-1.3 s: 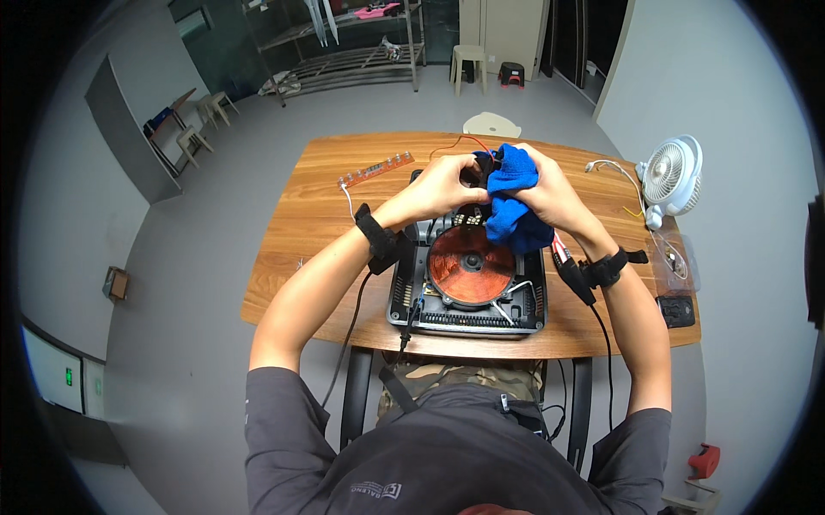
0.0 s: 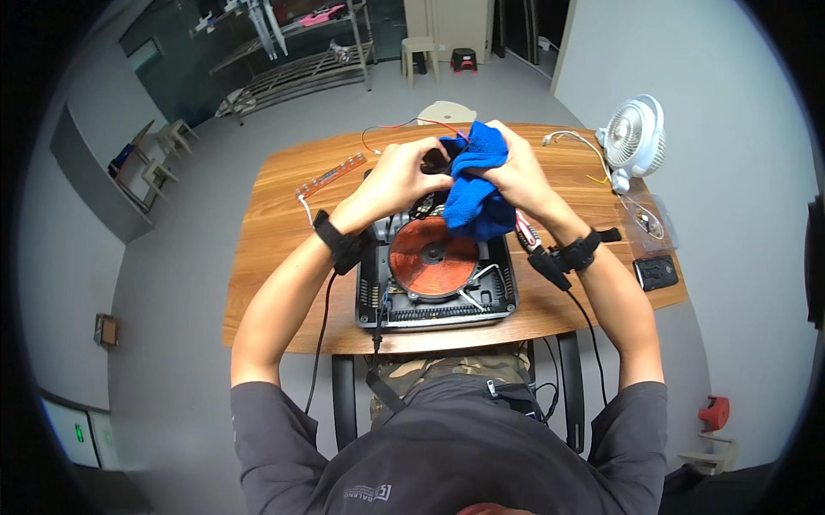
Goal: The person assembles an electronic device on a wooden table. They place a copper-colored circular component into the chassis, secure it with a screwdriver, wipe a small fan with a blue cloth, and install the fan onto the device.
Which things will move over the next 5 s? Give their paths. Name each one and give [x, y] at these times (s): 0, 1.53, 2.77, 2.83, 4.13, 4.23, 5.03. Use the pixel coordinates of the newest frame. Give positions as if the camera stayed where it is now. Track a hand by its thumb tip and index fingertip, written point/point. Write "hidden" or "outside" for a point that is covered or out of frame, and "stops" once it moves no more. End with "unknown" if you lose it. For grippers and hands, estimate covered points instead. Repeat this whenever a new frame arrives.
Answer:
blue cloth: [477, 184] [475, 198] [472, 160] [470, 163] [523, 169] [535, 179] [567, 206]
small black cooling fan: [443, 160] [433, 171] [432, 128] [430, 129] [459, 143] [458, 149] [433, 147]
left hand: [450, 184]/[444, 161] [439, 191]/[433, 171] [439, 138]/[436, 134] [440, 138]/[437, 135] [457, 159]/[445, 115] [457, 163]/[447, 122] [431, 161]/[414, 128]
right hand: [464, 168]/[466, 141] [454, 188]/[464, 171] [447, 146]/[471, 102] [445, 150]/[466, 107] [511, 149]/[508, 127] [521, 154]/[521, 133] [550, 199]/[563, 170]

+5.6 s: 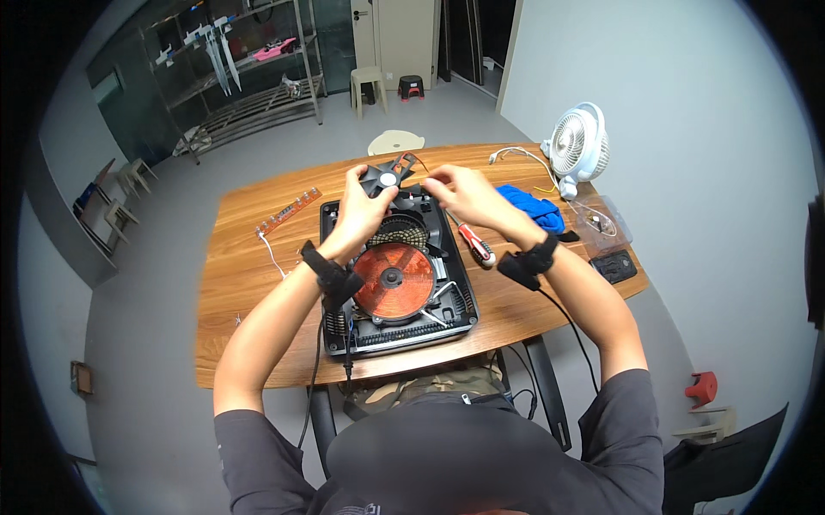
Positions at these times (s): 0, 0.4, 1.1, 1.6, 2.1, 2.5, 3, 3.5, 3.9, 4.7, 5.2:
small black cooling fan: [387, 179] [383, 185] [391, 199] [396, 215] [395, 233] stops
left hand: [394, 191]/[367, 169] [401, 211]/[361, 179] [359, 214]/[367, 187] [364, 219]/[364, 208] [363, 243]/[365, 230] stops
right hand: [425, 185]/[431, 185] [370, 202]/[385, 183] [406, 211]/[384, 191] [411, 224]/[390, 206] [411, 240]/[390, 227] [410, 243]/[390, 228] [407, 245]/[389, 228] [411, 245]/[393, 227] [437, 236]/[429, 223] stops

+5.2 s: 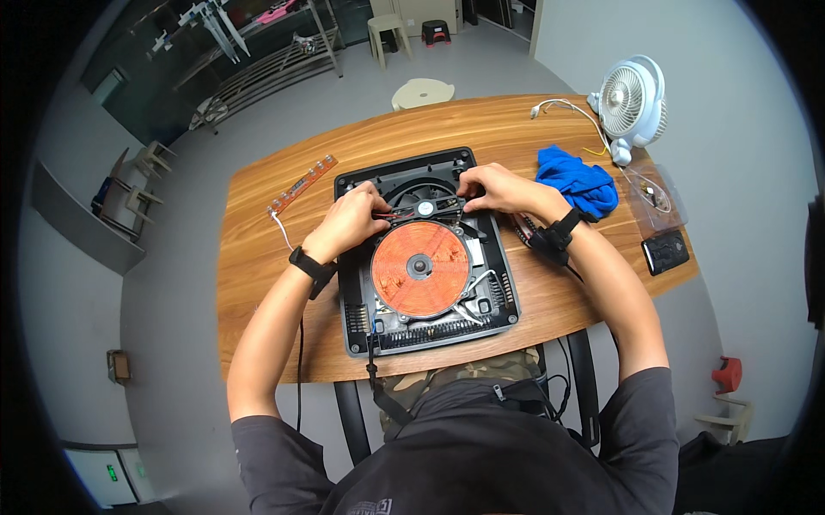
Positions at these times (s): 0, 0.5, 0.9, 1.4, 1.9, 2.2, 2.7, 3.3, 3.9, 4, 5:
left hand: [385, 226]/[386, 209] [369, 217]/[372, 206] [357, 227]/[358, 222] [358, 241]/[359, 233] [353, 260]/[348, 255] [354, 264]/[346, 261] [355, 266]/[350, 264] [354, 262]/[347, 259] [358, 265]/[353, 261] [358, 265]/[353, 261] [353, 308]/[353, 306]

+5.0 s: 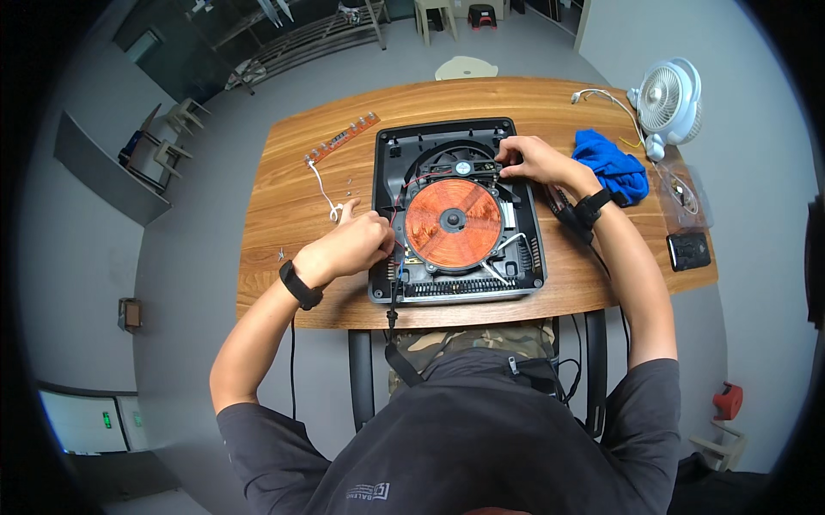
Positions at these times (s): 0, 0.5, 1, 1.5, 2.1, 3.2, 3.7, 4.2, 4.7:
left hand: [381, 258]/[381, 256] [404, 233]/[403, 230] [399, 234]/[397, 230] [395, 239]/[397, 231] [398, 230]/[401, 208] [399, 232]/[411, 200] [402, 230]/[410, 187] [398, 232]/[409, 190] [408, 232]/[414, 188]

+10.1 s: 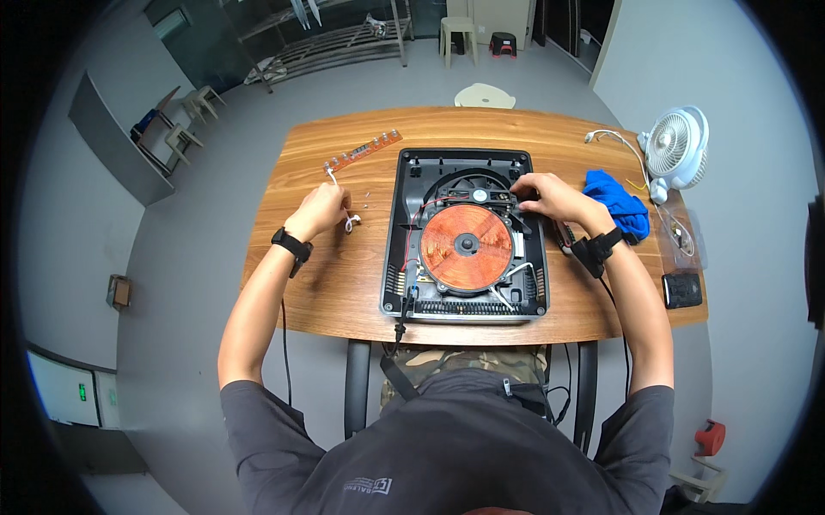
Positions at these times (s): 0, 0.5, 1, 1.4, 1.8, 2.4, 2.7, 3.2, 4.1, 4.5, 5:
red and white screwdriver: [563, 232] [563, 232] [555, 217] [554, 216] [552, 216] [550, 215] [550, 214] [571, 162] [536, 203] stops
small metal screw: [367, 193] [367, 193] [367, 193] [367, 193] [367, 193] hidden hidden hidden [470, 198] stops
left hand: [344, 210]/[346, 207] [359, 222]/[362, 217] [367, 222]/[366, 219] [367, 223]/[365, 221] [356, 204]/[357, 201] [362, 205]/[365, 200] [361, 201]/[362, 198] [429, 185]/[427, 180] [459, 199]/[461, 192] [463, 202]/[466, 191] [466, 201]/[470, 193]
right hand: [521, 208]/[514, 190] [557, 211]/[559, 198] [555, 233]/[569, 224] [550, 236]/[562, 220] [551, 233]/[562, 215] [551, 232]/[562, 217] [552, 230]/[562, 216] [583, 184]/[587, 172] [546, 219]/[549, 200] stops

